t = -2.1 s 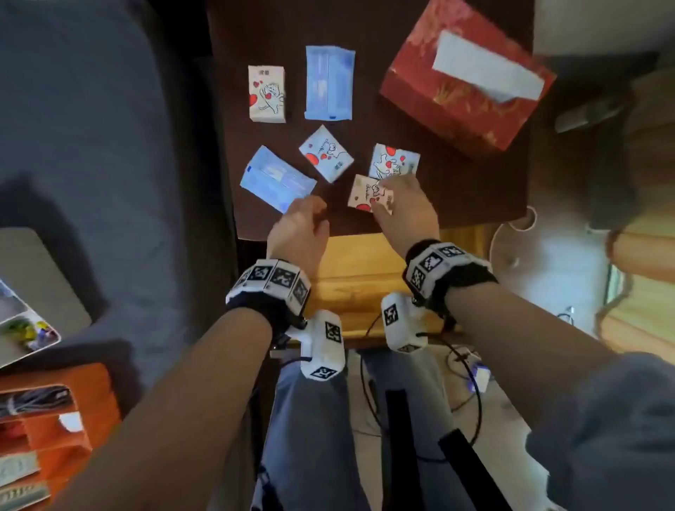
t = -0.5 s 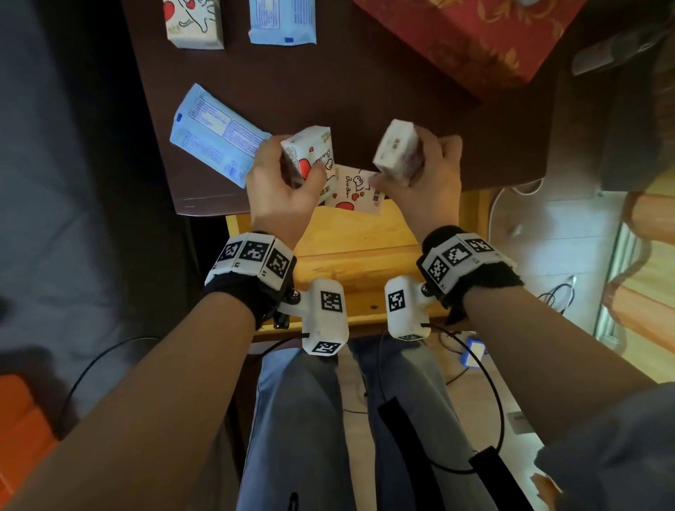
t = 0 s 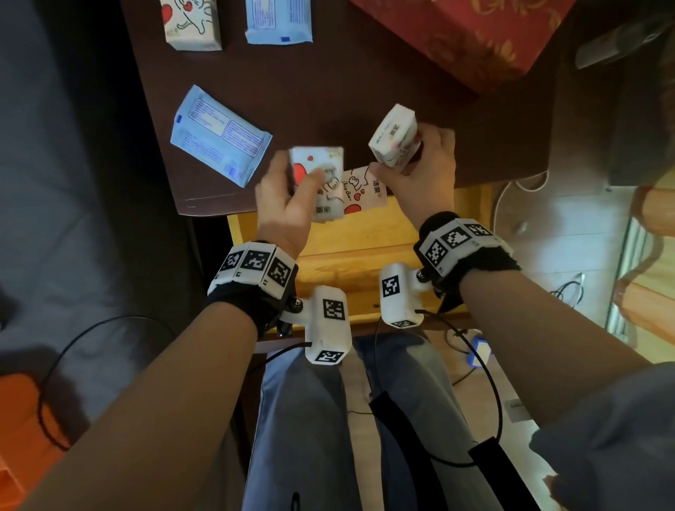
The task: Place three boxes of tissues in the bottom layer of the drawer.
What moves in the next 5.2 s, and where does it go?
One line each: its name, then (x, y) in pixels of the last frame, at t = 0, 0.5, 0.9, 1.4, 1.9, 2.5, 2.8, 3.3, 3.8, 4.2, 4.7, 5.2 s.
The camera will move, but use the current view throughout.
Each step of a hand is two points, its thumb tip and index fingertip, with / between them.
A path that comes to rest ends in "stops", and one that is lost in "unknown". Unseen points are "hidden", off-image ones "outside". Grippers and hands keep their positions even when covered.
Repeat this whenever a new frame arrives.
light blue pocket tissue pack: (317, 181) (336, 175) (352, 172) (353, 217) (311, 280) (299, 300) (304, 277) (302, 267) (299, 269) (278, 270) (281, 287) (281, 287)
light blue pocket tissue pack: (394, 136) (406, 119) (430, 122) (424, 197) (350, 280) (339, 303) (343, 282) (327, 264) (319, 274) (298, 287) (295, 292) (297, 292)
peach pocket tissue pack: (360, 190) (368, 152) (377, 147) (377, 147) (377, 147) (377, 147) (377, 147) hidden hidden hidden hidden hidden
left hand: (319, 167)/(311, 175) (336, 162)/(337, 152) (353, 157)/(347, 153) (335, 207)/(345, 203) (326, 264)/(312, 258) (304, 299)/(289, 275) (295, 272)/(284, 274) (297, 275)/(288, 268) (252, 269)/(250, 264) (245, 278)/(240, 275) stops
right hand: (375, 165)/(409, 133) (389, 144)/(425, 125) (410, 146)/(446, 120) (419, 225)/(436, 172) (343, 285)/(362, 268) (333, 301)/(336, 290) (345, 274)/(343, 272) (333, 260)/(339, 250) (328, 268)/(332, 244) (307, 274)/(301, 252) (299, 286)/(289, 265) (314, 286)/(314, 260)

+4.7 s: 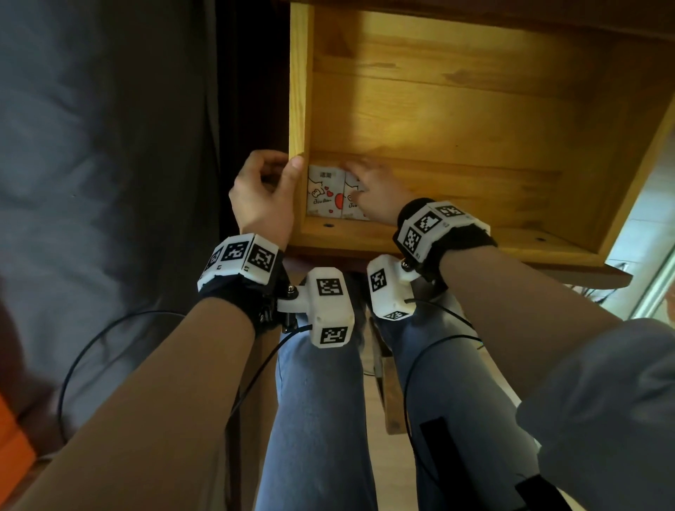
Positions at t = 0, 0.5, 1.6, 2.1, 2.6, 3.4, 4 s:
left hand: (296, 153)/(286, 153) (294, 156)/(285, 152) outside outside outside outside outside
right hand: (354, 193)/(342, 165) (377, 197)/(377, 164) outside outside outside outside outside

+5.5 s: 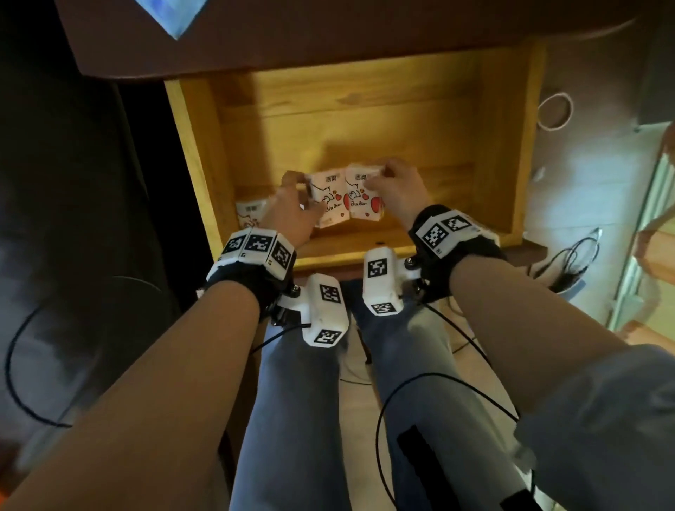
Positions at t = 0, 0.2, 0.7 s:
peach pocket tissue pack: (365, 192) (360, 199) (358, 205)
peach pocket tissue pack: (329, 197) (328, 204) (323, 211)
left hand: (323, 201)/(308, 179) (325, 213)/(316, 179) (293, 201)/(317, 188)

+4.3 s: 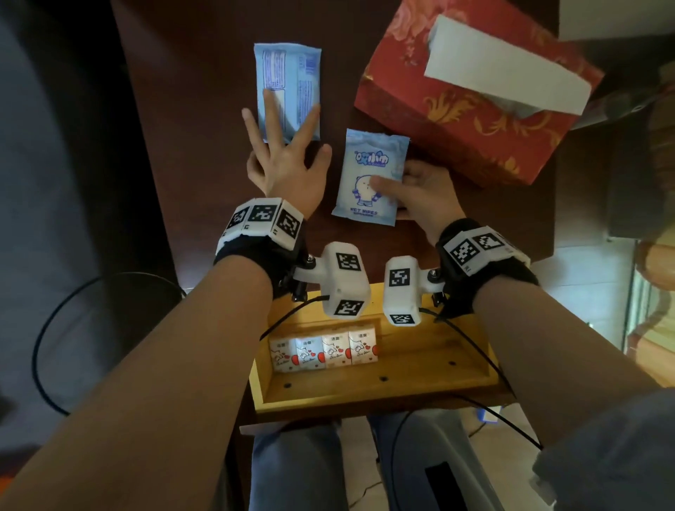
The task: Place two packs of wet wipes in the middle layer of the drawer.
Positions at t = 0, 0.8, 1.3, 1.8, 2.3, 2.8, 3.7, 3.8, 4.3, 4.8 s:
blue wet wipes pack: (371, 177) (372, 180) (357, 228) (340, 281) (362, 354) (359, 334) (344, 311) (341, 315) (326, 321) (326, 321)
blue wet wipes pack: (288, 92) (314, 166) (323, 221) (292, 279) (318, 346) (315, 327) (307, 300) (305, 307) (305, 299) (295, 304)
left hand: (328, 148)/(322, 103) (329, 207)/(292, 154) (323, 248)/(311, 200) (282, 275)/(281, 281) (335, 368)/(318, 353) (309, 335)/(301, 327) (291, 308)/(293, 283) (289, 312)/(289, 296) (247, 324)/(236, 320) (246, 325)/(243, 323)
right hand: (370, 181)/(375, 171) (369, 183)/(375, 172) (351, 234)/(353, 222) (349, 275)/(349, 265) (371, 337)/(368, 328) (365, 321)/(367, 315) (359, 300)/(370, 288) (353, 302)/(362, 290) (318, 302)/(326, 298) (307, 310)/(316, 306)

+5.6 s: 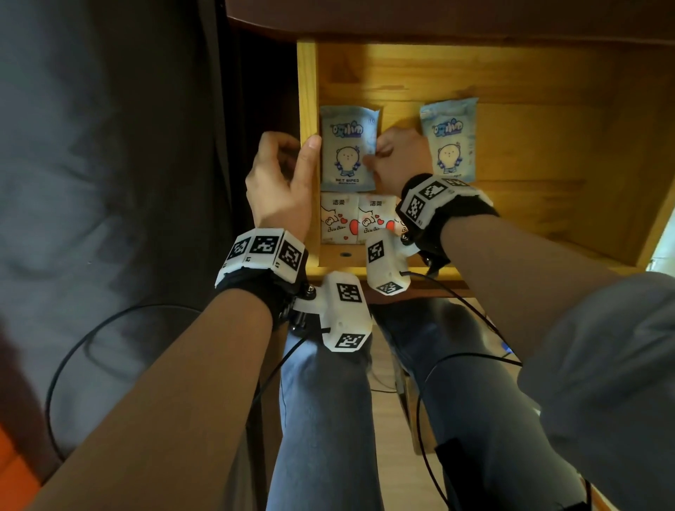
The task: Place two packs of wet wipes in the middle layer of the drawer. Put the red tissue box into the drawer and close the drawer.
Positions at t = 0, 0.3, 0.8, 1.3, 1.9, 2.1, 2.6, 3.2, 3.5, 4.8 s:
blue wet wipes pack: (449, 140) (449, 140) (449, 143) (405, 150) stops
left hand: (310, 136)/(298, 144) (310, 136)/(298, 144) (308, 136)/(296, 146) (308, 138)/(298, 148) (328, 119)/(315, 121) (426, 89)/(414, 109) outside outside outside outside/(616, 211)
right hand: (362, 153)/(371, 152) (363, 152)/(375, 151) (440, 152)/(471, 137) (399, 158)/(433, 145) (435, 157)/(439, 158) (488, 164)/(480, 161) outside outside outside outside/(664, 219)

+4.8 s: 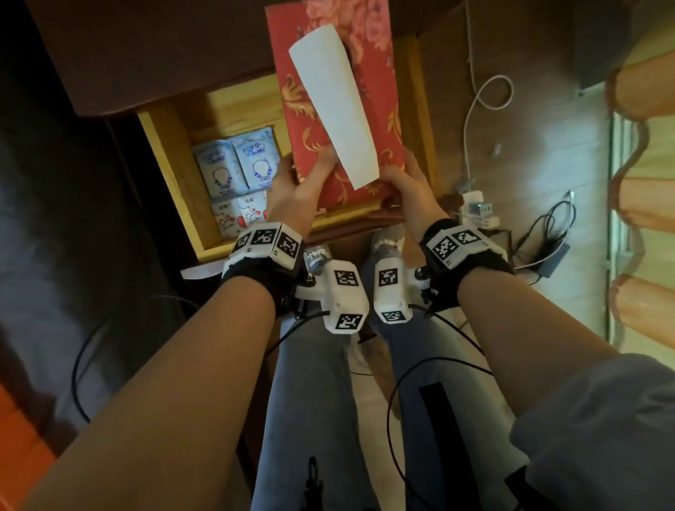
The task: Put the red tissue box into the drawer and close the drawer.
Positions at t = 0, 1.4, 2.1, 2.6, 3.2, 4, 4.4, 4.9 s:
red tissue box: (337, 103) (369, 120) (372, 130) (374, 132) (355, 73) (355, 73) (355, 73) hidden
wooden drawer: (295, 156) (295, 156) (295, 156) (295, 156) (295, 162) (284, 112) (283, 98) (279, 83)
left hand: (337, 145)/(319, 152) (379, 150)/(340, 151) (380, 160)/(346, 158) (377, 172)/(353, 171) (322, 235)/(315, 264) (265, 187)/(269, 185) (253, 144)/(254, 153) (236, 99)/(241, 110)
right hand: (372, 171)/(383, 149) (432, 135)/(427, 149) (432, 138)/(429, 149) (434, 140)/(434, 148) (359, 226)/(367, 215) (327, 164)/(335, 160) (321, 125)/(336, 129) (311, 81)/(326, 91)

